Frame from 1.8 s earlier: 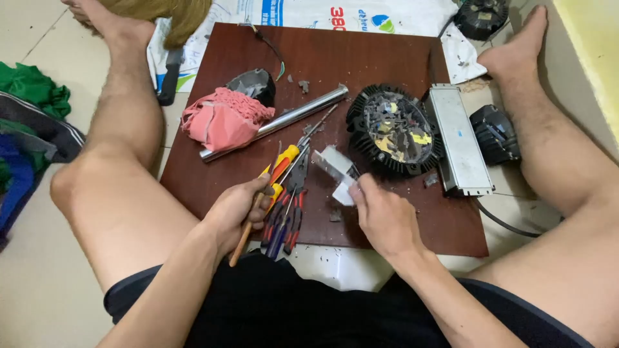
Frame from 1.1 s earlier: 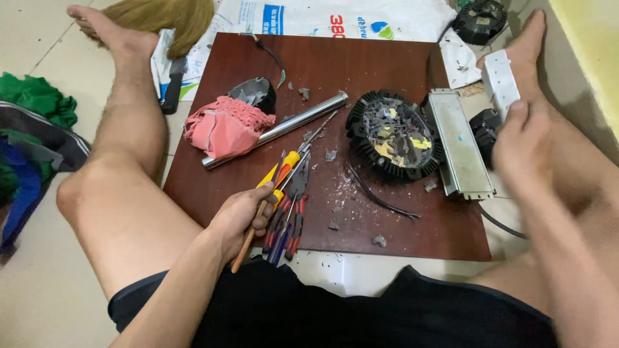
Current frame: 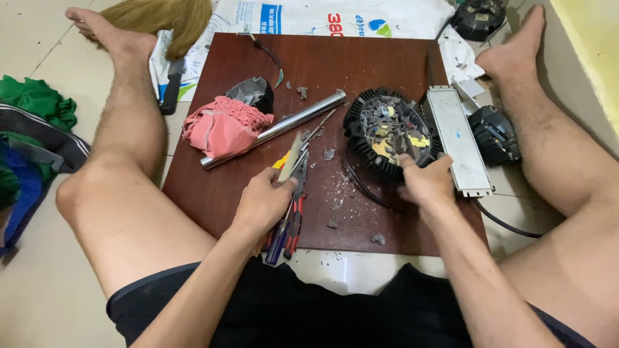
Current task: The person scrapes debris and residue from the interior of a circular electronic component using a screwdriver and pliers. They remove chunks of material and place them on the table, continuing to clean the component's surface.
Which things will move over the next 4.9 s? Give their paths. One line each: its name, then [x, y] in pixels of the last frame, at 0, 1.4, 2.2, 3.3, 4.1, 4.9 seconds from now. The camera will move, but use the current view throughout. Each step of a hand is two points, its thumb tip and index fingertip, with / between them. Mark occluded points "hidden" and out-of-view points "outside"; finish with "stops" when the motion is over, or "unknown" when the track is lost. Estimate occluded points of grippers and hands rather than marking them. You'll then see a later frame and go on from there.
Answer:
wooden-handled knife: [282, 179] [263, 144] [269, 136] stops
round black finned electronic housing: [392, 133] [385, 153] [386, 155] [372, 182] [374, 176] [393, 147]
shorter yellow and red screwdriver: [281, 188] [281, 188] [259, 199] [317, 226] [369, 201] [239, 154]
left hand: [293, 184]/[283, 180] [306, 204]/[278, 184] [293, 197]/[286, 188] [341, 195]/[341, 200] [369, 209]/[375, 198] [238, 184]/[243, 148]
right hand: [401, 156]/[437, 159] [389, 155]/[390, 148] [375, 166]/[381, 152] [387, 147]/[408, 139] [394, 113]/[385, 135] [441, 104]/[446, 127]

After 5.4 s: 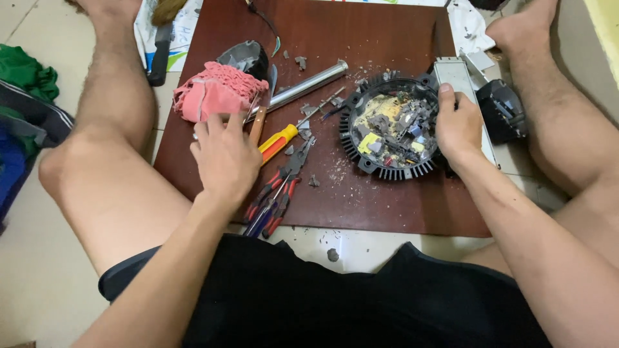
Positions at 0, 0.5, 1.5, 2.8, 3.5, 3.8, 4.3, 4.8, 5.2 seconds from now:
round black finned electronic housing: [392, 129] [392, 128] [396, 131] [394, 129] [390, 141] stops
purple-handled screwdriver: [272, 204] [269, 204] [377, 138] hidden [382, 197] [380, 193] [377, 186] [374, 179] [377, 178]
left hand: [255, 127]/[243, 124] [264, 225]/[258, 213] [374, 135]/[375, 139] [370, 163]/[374, 169] [372, 218]/[386, 191] [383, 175]/[389, 177] [409, 188]/[404, 192] [369, 189]/[372, 189] [358, 198]/[361, 202]
right hand: [446, 85]/[443, 100] [445, 85]/[444, 97] [442, 89]/[438, 101] [446, 88]/[439, 105] [442, 94]/[437, 109] [437, 93]/[432, 109] [486, 16]/outside [440, 87]/[432, 107] [440, 90]/[434, 105]

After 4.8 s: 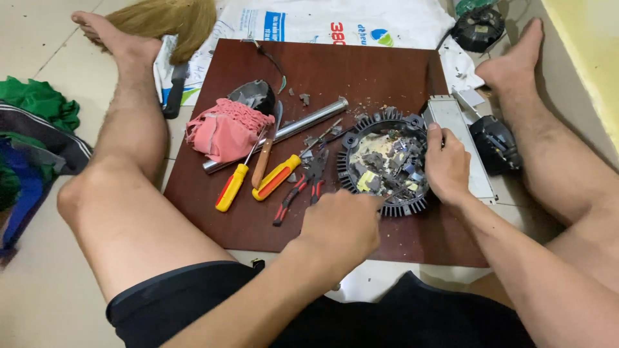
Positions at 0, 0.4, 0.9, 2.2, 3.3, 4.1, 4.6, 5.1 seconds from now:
purple-handled screwdriver: [372, 208] [375, 207] hidden hidden hidden hidden [353, 170] [353, 163]
left hand: [368, 217]/[371, 216] [358, 225]/[361, 229] [364, 211]/[372, 211] [380, 200]/[381, 206] [360, 216]/[365, 218] [457, 184]/[461, 160] [344, 180]/[348, 169] [371, 205]/[374, 201]
right hand: [434, 122]/[428, 138] [433, 125]/[429, 137] [435, 126]/[429, 138] [431, 124]/[427, 136] [436, 121]/[438, 131] [435, 123]/[435, 136] [436, 123]/[436, 136] [435, 121]/[437, 130]

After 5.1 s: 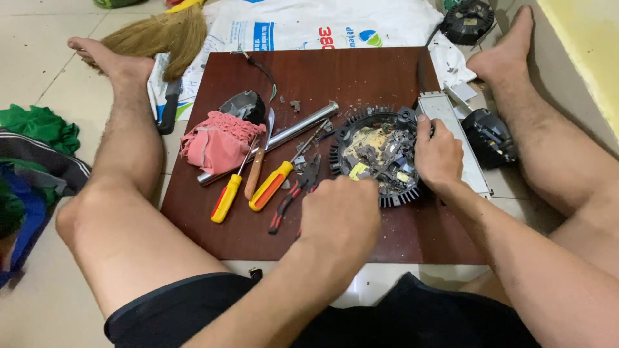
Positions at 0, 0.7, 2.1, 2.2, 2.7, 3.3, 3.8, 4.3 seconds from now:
purple-handled screwdriver: [340, 165] [339, 154] hidden hidden [339, 164] [342, 185] [346, 184] hidden
left hand: [358, 207]/[362, 202] [338, 160]/[343, 154] [397, 182]/[397, 188] [375, 165]/[372, 166] [335, 169]/[344, 163] [332, 191]/[347, 186] [330, 198]/[344, 191] [338, 202]/[346, 202]
right hand: [422, 117]/[427, 126] [420, 118]/[422, 130] [424, 116]/[426, 126] [423, 117]/[422, 129] [419, 120]/[424, 131] [405, 126]/[429, 116] [391, 166]/[405, 163] [394, 157]/[407, 157]

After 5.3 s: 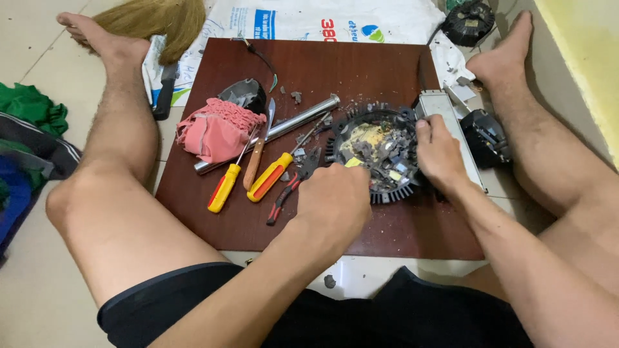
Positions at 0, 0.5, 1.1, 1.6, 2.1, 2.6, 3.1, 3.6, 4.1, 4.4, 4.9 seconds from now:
purple-handled screwdriver: hidden [346, 147] hidden hidden [343, 154] [346, 168] [349, 183] [308, 198] [292, 203] [288, 211] hidden
small blue capacitor with gray coating: hidden hidden hidden hidden hidden hidden hidden hidden [387, 146] [402, 148] [374, 170]
left hand: [346, 193]/[349, 197] [350, 140]/[356, 141] [348, 163]/[344, 165] [366, 178]/[373, 181] [340, 160]/[343, 161] [343, 187]/[342, 185] [338, 194]/[344, 191] [309, 205]/[318, 189] [294, 212]/[300, 195] [304, 210]/[294, 192] [373, 176]/[360, 174]
right hand: [418, 122]/[417, 122] [420, 121]/[414, 125] [413, 116]/[416, 124] [413, 117]/[414, 123] [411, 119]/[414, 126] [416, 121]/[417, 127] [394, 154]/[429, 137] [395, 132]/[435, 115] [383, 154]/[389, 148] [398, 158]/[408, 150] [379, 183]/[378, 174]

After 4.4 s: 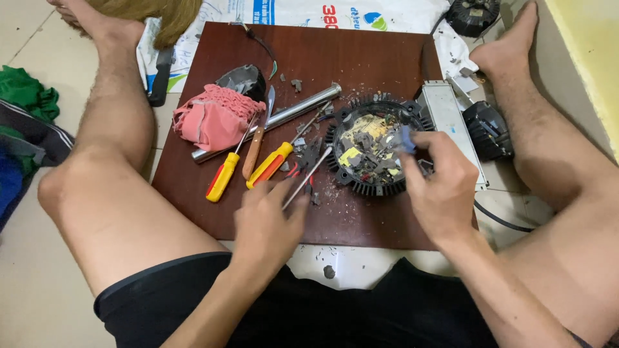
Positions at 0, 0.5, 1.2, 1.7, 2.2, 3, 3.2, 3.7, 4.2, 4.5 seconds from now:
purple-handled screwdriver: [288, 203] hidden hidden hidden hidden hidden hidden hidden [285, 230] hidden
small blue capacitor with gray coating: [405, 141] [376, 163] [375, 174] [394, 161] [384, 170] [363, 184] [374, 178] [375, 184] [384, 200] [369, 172]
left hand: [304, 203]/[294, 184] [376, 169]/[361, 168] [363, 177]/[357, 174] [360, 179]/[355, 170] [376, 175]/[380, 156] [357, 167]/[368, 176] [324, 152]/[338, 158] [376, 178]/[378, 169] [373, 197]/[378, 196] [364, 168]/[372, 160]
right hand: [400, 152]/[411, 143] [381, 176]/[380, 167] [389, 166]/[373, 172] [413, 150]/[395, 158] [385, 173]/[380, 173] [373, 173]/[366, 187] [388, 169]/[381, 179] [392, 169]/[377, 182] [394, 192]/[390, 219] [395, 184]/[385, 180]

